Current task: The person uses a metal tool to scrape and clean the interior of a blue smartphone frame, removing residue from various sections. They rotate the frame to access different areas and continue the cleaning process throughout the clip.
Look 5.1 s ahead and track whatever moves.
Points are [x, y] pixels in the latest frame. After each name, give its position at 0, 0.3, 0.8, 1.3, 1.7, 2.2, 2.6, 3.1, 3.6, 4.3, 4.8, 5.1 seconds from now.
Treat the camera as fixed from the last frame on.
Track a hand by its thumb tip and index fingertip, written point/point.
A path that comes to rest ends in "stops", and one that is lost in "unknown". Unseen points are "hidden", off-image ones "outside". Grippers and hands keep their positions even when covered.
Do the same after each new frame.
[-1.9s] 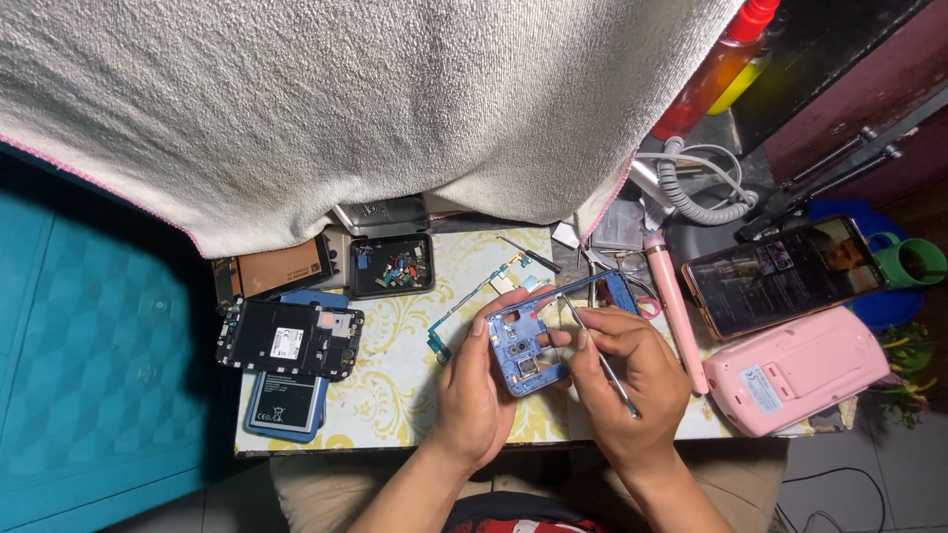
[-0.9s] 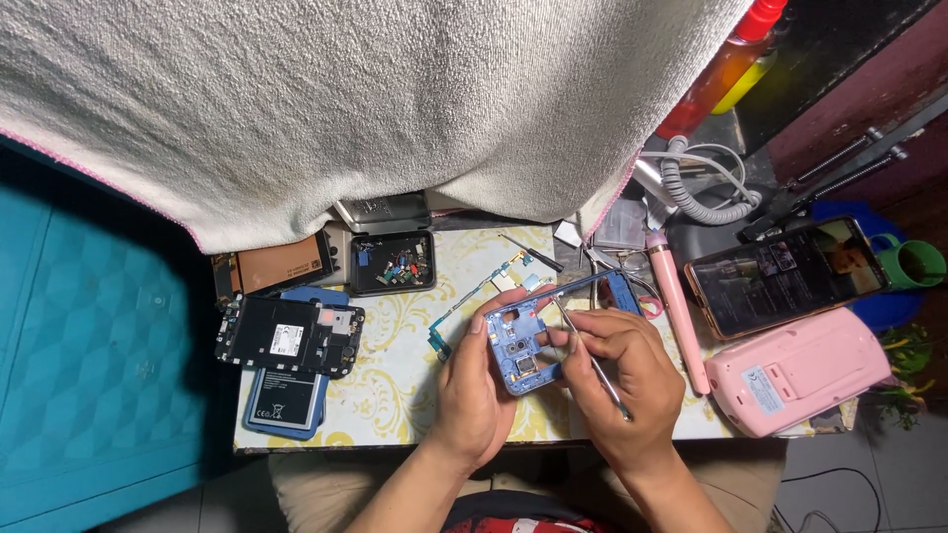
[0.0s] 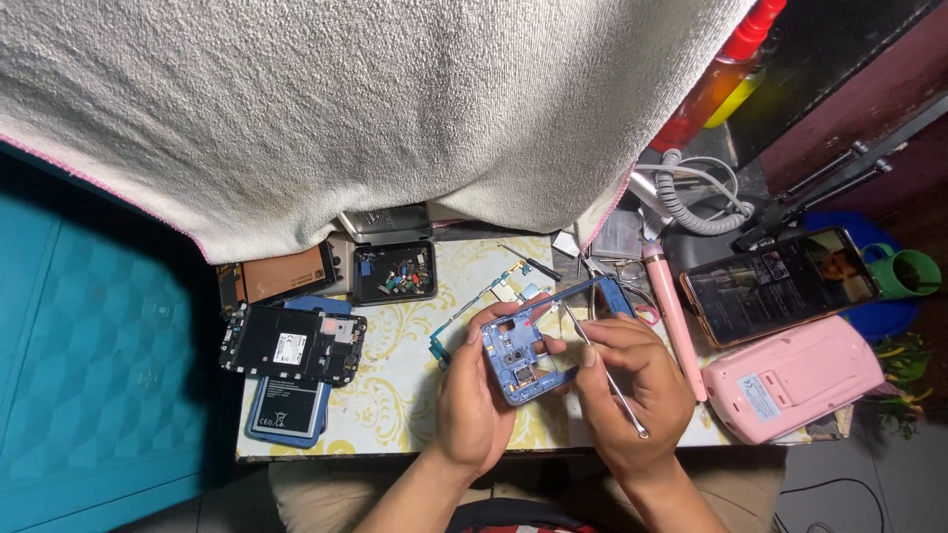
blue smartphone frame: [524, 349] [537, 386] [542, 396] [518, 390] [508, 396] [523, 407] [530, 402] [524, 418] stops
thin metal scraping tool: [607, 375] [627, 409] [643, 452] [643, 416] [652, 397] [618, 393] [625, 406] [604, 390] [603, 390] [594, 398] [609, 384] [607, 385]
left hand: [476, 329]/[517, 312] [504, 345]/[531, 353] [536, 347]/[546, 354] [444, 319]/[506, 321] [489, 357]/[556, 333] [498, 384]/[532, 339] [518, 341]/[556, 294] [517, 355]/[566, 297] stops
right hand: [591, 357]/[599, 357] [616, 392]/[616, 395] [630, 440]/[626, 435] [588, 430]/[586, 410] [632, 437]/[599, 384] [604, 379]/[578, 339] [589, 392]/[569, 367] [561, 374]/[582, 386] [565, 374]/[589, 387] [556, 381]/[583, 397] [576, 358]/[599, 379] [571, 360]/[597, 382]

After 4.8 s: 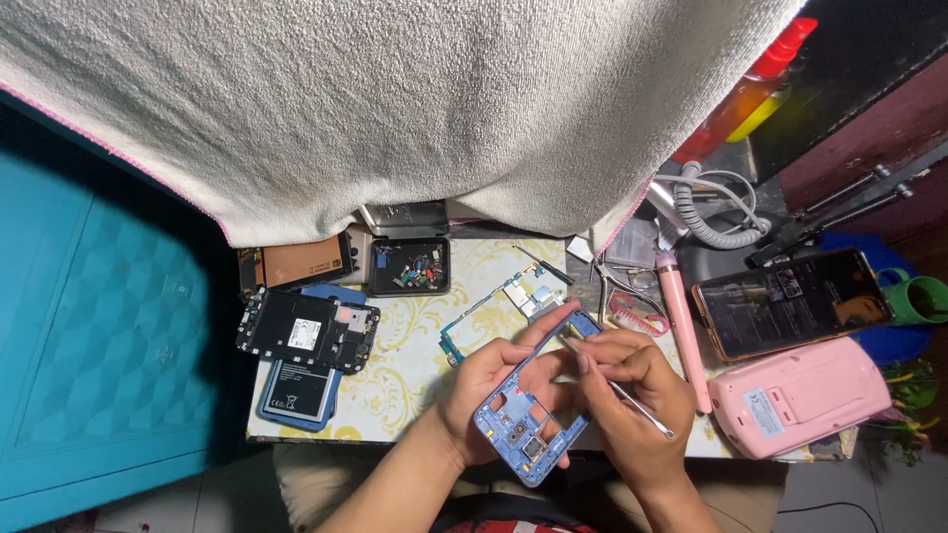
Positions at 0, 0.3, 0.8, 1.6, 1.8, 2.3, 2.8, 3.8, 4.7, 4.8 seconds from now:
blue smartphone frame: [527, 417] [528, 419] [531, 421] [531, 422] [530, 421] [530, 420] [532, 420] [562, 419] [545, 433] [536, 430]
thin metal scraping tool: [618, 389] [616, 391] [632, 380] [633, 383] [628, 383] [620, 388] [622, 387] [652, 374] [663, 355] [699, 402]
left hand: [533, 356]/[577, 302] [531, 356]/[576, 302] [532, 359]/[577, 304] [532, 359]/[577, 306] [533, 359]/[578, 304] [533, 353]/[573, 301] [536, 351]/[573, 301] [557, 380]/[576, 315] [519, 369]/[552, 294] [516, 370]/[558, 303]
right hand: [587, 362]/[609, 384] [582, 363]/[606, 387] [600, 350]/[618, 374] [598, 351]/[617, 372] [597, 353]/[619, 375] [584, 363]/[604, 381] [588, 360]/[609, 381] [578, 362]/[563, 359] [666, 345]/[626, 362] [726, 357]/[638, 373]

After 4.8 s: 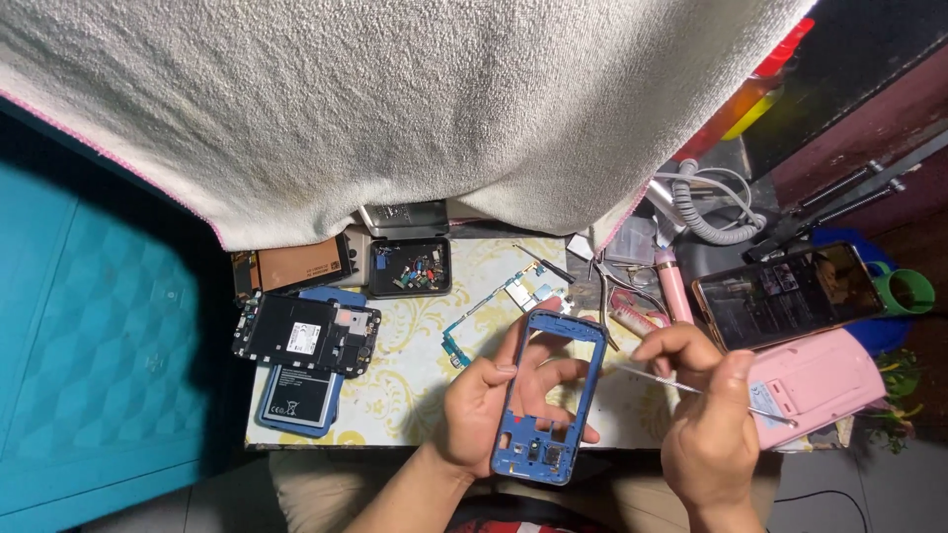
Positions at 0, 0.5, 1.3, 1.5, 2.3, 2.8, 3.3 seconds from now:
blue smartphone frame: [539, 426] [539, 437] [538, 436] [539, 434] [538, 436] [539, 436] [551, 441]
thin metal scraping tool: [699, 392] [597, 386] [599, 373] stops
left hand: [517, 367]/[556, 300] [521, 347]/[554, 319] [528, 339]/[568, 315] [531, 338]/[576, 312] [533, 338]/[572, 309] [534, 338]/[574, 308] [548, 353]/[585, 311]
right hand: [726, 348]/[638, 366] [566, 362]/[562, 347] [565, 354]/[562, 347] [571, 350]/[570, 342] [572, 352]/[567, 345] [580, 351]/[574, 343] [571, 350]/[564, 328]

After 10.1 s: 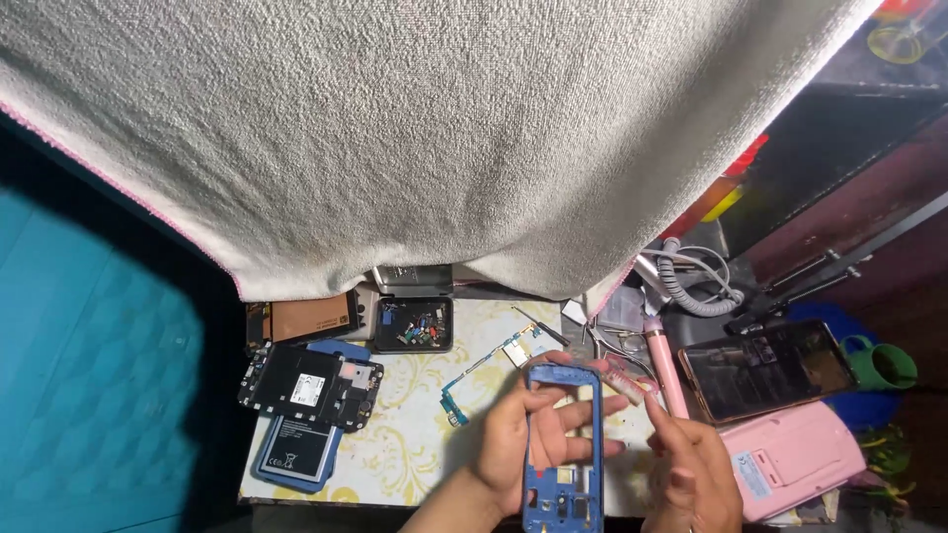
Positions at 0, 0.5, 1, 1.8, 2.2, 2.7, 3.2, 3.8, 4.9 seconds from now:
thin metal scraping tool: [665, 437] [615, 448] [611, 444] [617, 442] stops
left hand: [557, 396]/[572, 363] [544, 382]/[592, 373] [545, 382]/[593, 372] stops
right hand: [688, 465]/[651, 402] [587, 424]/[577, 401] [584, 427]/[574, 406] [590, 421]/[581, 402] stops

